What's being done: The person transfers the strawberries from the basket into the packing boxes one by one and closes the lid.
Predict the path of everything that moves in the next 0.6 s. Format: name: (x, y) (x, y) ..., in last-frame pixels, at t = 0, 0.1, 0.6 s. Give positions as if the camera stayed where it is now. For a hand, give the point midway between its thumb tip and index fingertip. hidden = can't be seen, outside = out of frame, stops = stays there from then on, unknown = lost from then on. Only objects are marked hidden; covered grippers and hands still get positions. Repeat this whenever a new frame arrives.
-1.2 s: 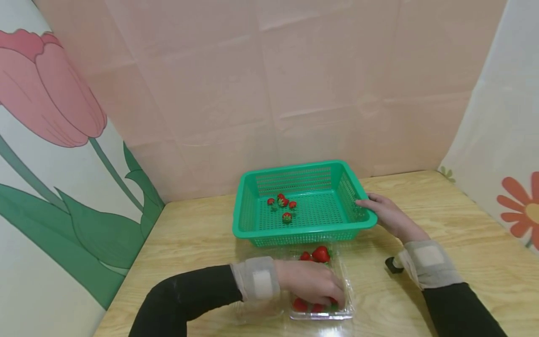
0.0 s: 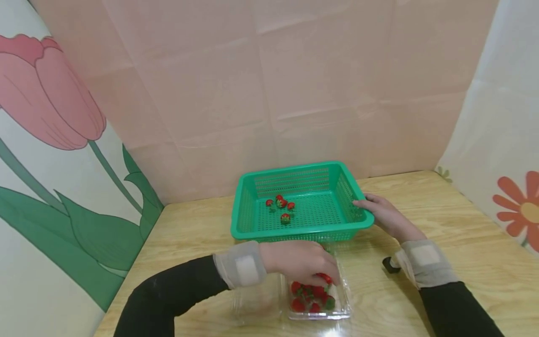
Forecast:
left hand: (346, 287) (344, 277) (317, 198)

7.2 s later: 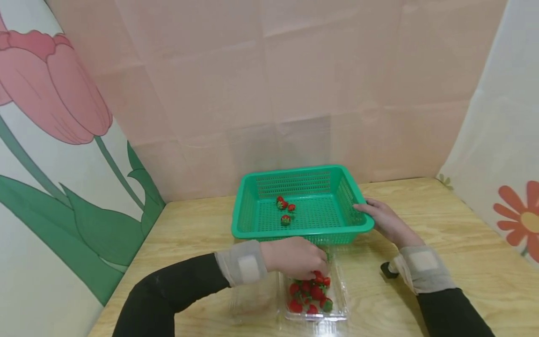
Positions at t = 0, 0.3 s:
left hand: (330, 275) (329, 247)

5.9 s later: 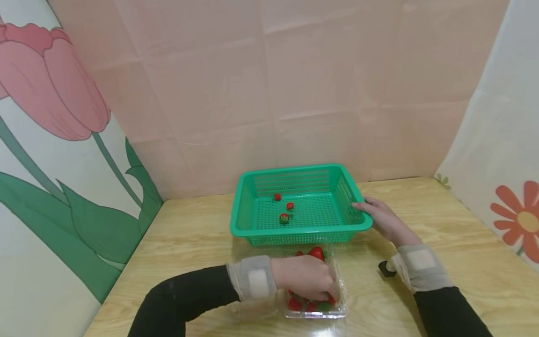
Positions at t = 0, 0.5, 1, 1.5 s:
left hand: (342, 300) (343, 301) (339, 270) (316, 200)

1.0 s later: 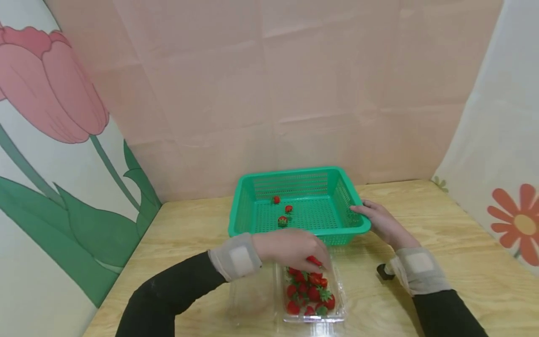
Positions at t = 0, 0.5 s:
left hand: (338, 273) (314, 203)

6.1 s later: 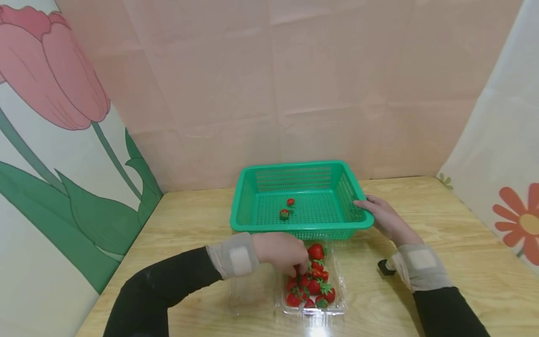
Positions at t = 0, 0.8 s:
left hand: (308, 274) (319, 206)

